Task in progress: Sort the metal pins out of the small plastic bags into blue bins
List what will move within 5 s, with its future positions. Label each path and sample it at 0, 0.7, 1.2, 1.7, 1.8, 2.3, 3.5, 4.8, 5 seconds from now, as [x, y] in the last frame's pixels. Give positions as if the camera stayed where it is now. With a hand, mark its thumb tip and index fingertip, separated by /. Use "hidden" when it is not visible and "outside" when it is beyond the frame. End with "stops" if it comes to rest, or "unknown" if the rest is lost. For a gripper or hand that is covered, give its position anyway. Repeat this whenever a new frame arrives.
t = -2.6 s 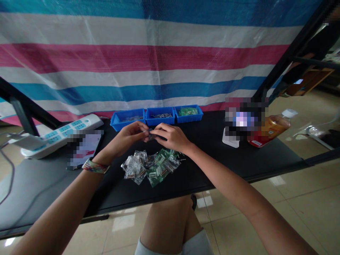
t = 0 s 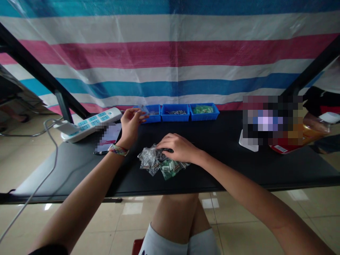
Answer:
small clear bag of metal pins: hidden [169, 132] [170, 129] [170, 128] [169, 128] [168, 124] [171, 129] [168, 124] [155, 114]
left hand: [142, 111]/[138, 111] [165, 128]/[167, 126] [168, 130]/[169, 131] [167, 129]/[168, 123] [165, 128]/[170, 126] [163, 125]/[163, 125] [167, 132]/[171, 128] [164, 126]/[166, 125] [154, 117]/[153, 116]
right hand: [163, 152]/[156, 152] [170, 128]/[173, 130] [172, 128]/[171, 127] [171, 128]/[171, 126] [171, 127]/[173, 126] [171, 127]/[170, 128] [172, 125]/[173, 122] [173, 128]/[171, 124] [167, 141]/[163, 139]

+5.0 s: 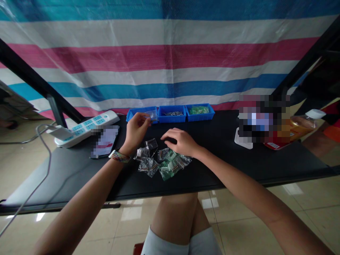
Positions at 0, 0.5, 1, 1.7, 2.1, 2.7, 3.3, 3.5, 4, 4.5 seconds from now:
small clear bag of metal pins: [152, 145] [163, 141] [168, 139] [168, 140] [168, 132] [168, 129] [167, 127] [168, 128] [160, 121] [146, 115]
left hand: [151, 119]/[149, 118] [139, 117]/[139, 116] [156, 126]/[156, 124] [161, 140]/[168, 139] [166, 134]/[166, 131] [163, 131]/[167, 125] [164, 128]/[163, 128] [164, 129]/[165, 122] [157, 122]/[157, 122] [139, 114]/[137, 113]
right hand: [165, 142]/[160, 141] [167, 144]/[162, 141] [170, 142]/[167, 138] [173, 141]/[173, 143] [171, 131]/[172, 131] [169, 130]/[172, 121] [171, 130]/[168, 129] [169, 130]/[172, 133] [170, 135]/[168, 136] [171, 144]/[168, 146]

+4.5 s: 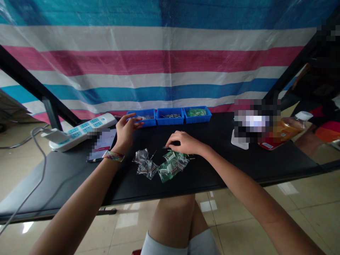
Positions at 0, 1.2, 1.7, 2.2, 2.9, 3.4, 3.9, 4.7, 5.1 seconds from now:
small clear bag of metal pins: hidden [166, 132] [168, 132] [167, 133] [144, 117] [145, 118] hidden hidden hidden
small green bag of metal pins: hidden [170, 155] [170, 155] [170, 155] [170, 155] [168, 151] [169, 138] [171, 130] [169, 134]
left hand: [137, 117]/[136, 116] [164, 131]/[163, 126] [164, 132]/[165, 133] [164, 134]/[165, 126] [141, 120]/[143, 120] [142, 124]/[142, 121] [161, 136]/[167, 128] [164, 136]/[167, 130] [165, 136]/[168, 133]
right hand: [170, 146]/[167, 148] [169, 131]/[170, 127] [171, 129]/[170, 128] [169, 131]/[169, 130] [171, 149]/[169, 147] [170, 148]/[167, 142] [172, 133]/[173, 129] [171, 129]/[171, 122] [170, 129]/[168, 127]

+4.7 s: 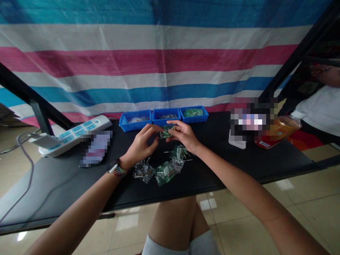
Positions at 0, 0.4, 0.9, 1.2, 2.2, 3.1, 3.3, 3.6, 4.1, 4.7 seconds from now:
small green bag of metal pins: [167, 132] [165, 136] [164, 131] [180, 115] [189, 112] hidden hidden hidden hidden hidden
thin metal pin: [168, 152] [168, 152] [168, 152] [168, 152] [169, 151] [163, 135] stops
left hand: [160, 137]/[163, 132] [161, 138]/[164, 135] [162, 135]/[160, 132] [160, 134]/[160, 129] [167, 152]/[167, 151] [164, 140]/[165, 133] [164, 136]/[158, 135] [162, 133]/[156, 137] [160, 133]/[157, 137] [158, 130]/[158, 139]
right hand: [167, 131]/[167, 123] [166, 130]/[164, 128] [164, 134]/[163, 131] [183, 115]/[184, 115] [182, 122]/[179, 118] [160, 136]/[163, 137] [163, 134]/[163, 135] [163, 136]/[164, 134] [164, 136]/[168, 133] [164, 135]/[168, 132]

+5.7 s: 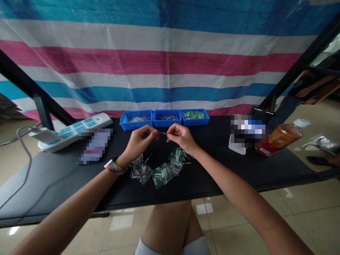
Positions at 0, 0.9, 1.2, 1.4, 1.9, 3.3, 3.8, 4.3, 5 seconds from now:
thin metal pin: [149, 157] [149, 157] [149, 159] [153, 152] [162, 134] [161, 133] [162, 133] [173, 120] hidden
left hand: [159, 132]/[157, 137] [153, 129]/[153, 133] [155, 130]/[155, 134] [156, 130]/[156, 134] [161, 136]/[159, 136] [158, 133]/[156, 138] [159, 131]/[157, 140] [162, 139]/[160, 144] [161, 141]/[161, 146]
right hand: [165, 136]/[169, 134] [154, 157]/[148, 161] [153, 159]/[151, 161] [156, 151]/[155, 154] [163, 133]/[165, 132] [163, 132]/[166, 135] [165, 135]/[169, 133] [175, 125]/[173, 122] [173, 148]/[172, 147]

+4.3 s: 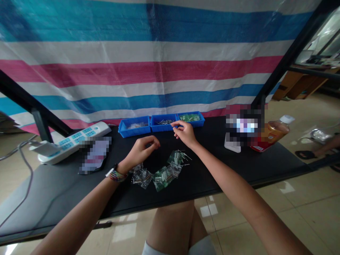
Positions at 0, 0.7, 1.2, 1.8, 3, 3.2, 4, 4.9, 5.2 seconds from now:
small green bag of metal pins: [175, 159] [173, 156] [169, 151] [164, 140] [160, 141] [162, 136] [187, 118] hidden hidden
thin metal pin: hidden hidden hidden hidden hidden hidden [180, 149] [167, 142] [164, 141]
left hand: [160, 143]/[159, 148] [160, 145]/[160, 150] [161, 145]/[161, 146] [161, 140]/[157, 137] [160, 140]/[154, 142] [159, 138]/[156, 139] [163, 151]/[164, 150] [163, 146]/[163, 146] [161, 143]/[160, 145]
right hand: [171, 129]/[170, 126] [171, 151]/[170, 150] [166, 151]/[169, 147] [160, 145]/[165, 140] [162, 139]/[164, 137] [167, 132]/[169, 131] [183, 130]/[181, 129] [171, 142]/[173, 140] [168, 143]/[170, 140]

